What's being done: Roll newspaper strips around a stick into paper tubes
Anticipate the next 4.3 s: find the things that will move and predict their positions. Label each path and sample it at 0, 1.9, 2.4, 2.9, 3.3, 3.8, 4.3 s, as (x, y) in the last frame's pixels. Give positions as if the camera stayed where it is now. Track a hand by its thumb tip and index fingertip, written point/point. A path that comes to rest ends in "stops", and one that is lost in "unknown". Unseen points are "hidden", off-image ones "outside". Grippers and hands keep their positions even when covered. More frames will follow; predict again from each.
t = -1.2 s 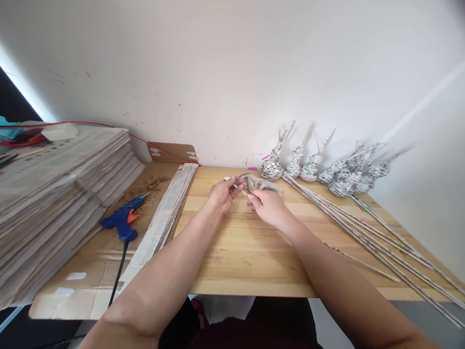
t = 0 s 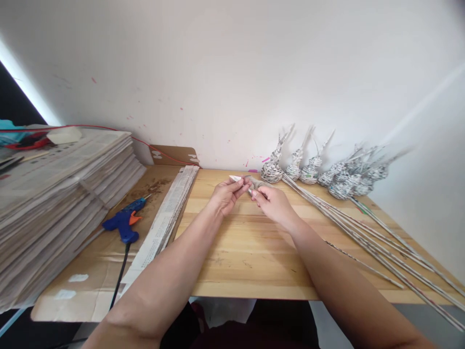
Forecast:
rolled newspaper tube: (325, 241) (241, 188) (252, 204) (269, 229) (244, 194) stops
blue hot glue gun: (124, 221) (124, 221) (134, 200) (245, 158) (252, 177) stops
left hand: (243, 180)/(243, 178) (236, 179)/(239, 180) (249, 188)/(242, 185) (237, 177)/(234, 176) (234, 175)/(230, 173) (238, 176)/(234, 174) (240, 178)/(236, 174)
right hand: (253, 192)/(253, 200) (170, 206)/(175, 204) (122, 218)/(134, 202) (229, 168)/(225, 165) (248, 184)/(244, 189) (250, 183)/(248, 192) (250, 183)/(248, 193)

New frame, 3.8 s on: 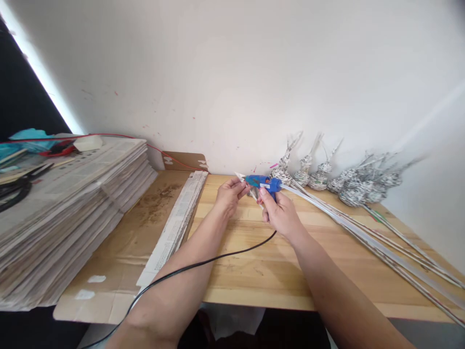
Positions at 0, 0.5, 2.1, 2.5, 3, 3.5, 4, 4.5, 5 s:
rolled newspaper tube: (259, 202) (256, 199) (256, 209) (261, 219) (297, 243) (311, 224) (316, 229) (296, 231) (296, 234)
blue hot glue gun: (264, 184) (265, 184) hidden (142, 215) (143, 221) stops
left hand: (247, 182)/(244, 180) (249, 184)/(246, 180) (248, 183)/(245, 182) (254, 191)/(251, 188) (243, 180)/(241, 178) (245, 183)/(244, 182) (248, 182)/(248, 182) stops

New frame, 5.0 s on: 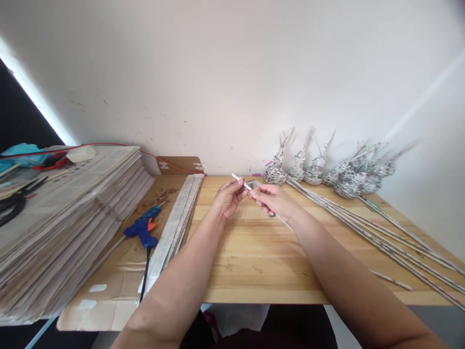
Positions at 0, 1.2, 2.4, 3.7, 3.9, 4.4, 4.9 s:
rolled newspaper tube: (292, 230) (336, 246) (292, 227) (308, 222) (350, 222) (373, 224) hidden
left hand: (243, 180)/(242, 180) (235, 180)/(239, 177) (241, 181)/(240, 173) (241, 181)/(244, 180) (241, 183)/(245, 184) (251, 189)/(252, 189) (246, 180)/(248, 196)
right hand: (251, 192)/(253, 198) (253, 191)/(254, 198) (254, 191)/(253, 202) (279, 206)/(279, 213) (314, 199)/(309, 201) (324, 193)/(318, 193) (290, 190)/(291, 192)

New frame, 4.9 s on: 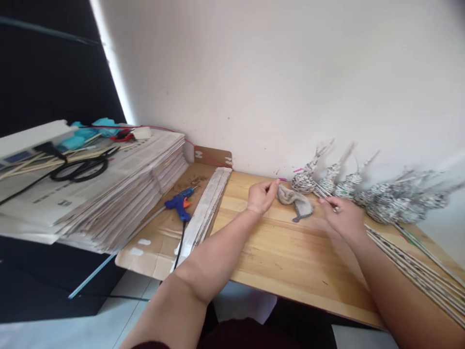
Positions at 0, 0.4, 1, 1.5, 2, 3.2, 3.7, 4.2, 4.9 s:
long newspaper strip: hidden hidden hidden hidden (208, 211) (274, 242) (260, 231) (262, 227) (261, 227)
left hand: (280, 181)/(277, 197) (283, 183)/(279, 193) (262, 174)/(261, 177) (201, 243)/(196, 230) (184, 236)/(182, 233) (267, 281)/(262, 263) (250, 225)/(242, 213) (253, 222)/(242, 206) (251, 221)/(238, 201)
right hand: (320, 200)/(319, 203) (266, 198)/(265, 202) (262, 197)/(259, 202) (262, 198)/(258, 201) (262, 198)/(258, 202) (255, 211)/(245, 209) (257, 215)/(247, 209) stops

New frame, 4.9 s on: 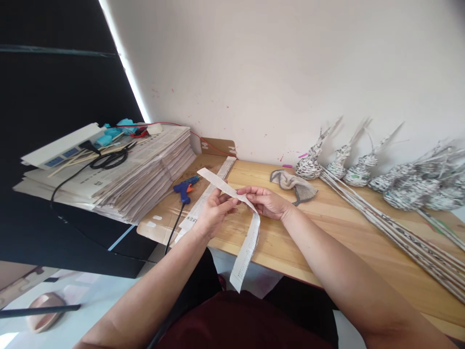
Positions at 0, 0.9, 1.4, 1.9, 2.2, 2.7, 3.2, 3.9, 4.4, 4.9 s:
long newspaper strip: (251, 207) (247, 208) (246, 211) (247, 212) (249, 217) (252, 220) (258, 217) (256, 228) (262, 242) (267, 244)
left hand: (239, 199)/(232, 184) (244, 184)/(236, 171) (237, 185)/(234, 185) (236, 185)/(232, 184) (234, 185)/(231, 184) (235, 186)/(232, 185) (249, 213)/(250, 203) (249, 216)/(253, 204) (237, 203)/(234, 193) (236, 202)/(235, 198)
right hand: (246, 198)/(238, 193) (241, 200)/(238, 199) (243, 195)/(235, 198) (244, 196)/(235, 198) (245, 200)/(234, 200) (242, 204)/(235, 204) (245, 193)/(243, 192) (247, 187)/(246, 190) (245, 190)/(245, 195) (247, 192)/(245, 198)

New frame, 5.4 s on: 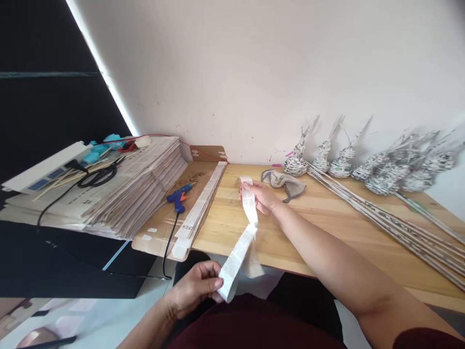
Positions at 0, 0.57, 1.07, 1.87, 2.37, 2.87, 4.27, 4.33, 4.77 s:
long newspaper strip: (246, 239) (244, 245) (240, 241) (241, 226) (250, 220) (252, 220) (255, 222) stops
gray cloth rag: (284, 182) (284, 182) (284, 182) (284, 182) (284, 182) (284, 182) (274, 177) (275, 176) (275, 167)
left hand: (223, 281)/(222, 281) (224, 272)/(224, 271) (232, 292)/(242, 274) (241, 174)/(243, 175) (256, 166)/(259, 169) (254, 165)/(257, 169) (263, 174)/(266, 176) stops
right hand: (243, 184)/(242, 187) (248, 182)/(243, 186) (251, 186)/(244, 188) (235, 212)/(231, 213) (249, 178)/(251, 189) (251, 179)/(254, 189) (279, 166)/(280, 181) (280, 166)/(279, 179) (283, 172)/(277, 166)

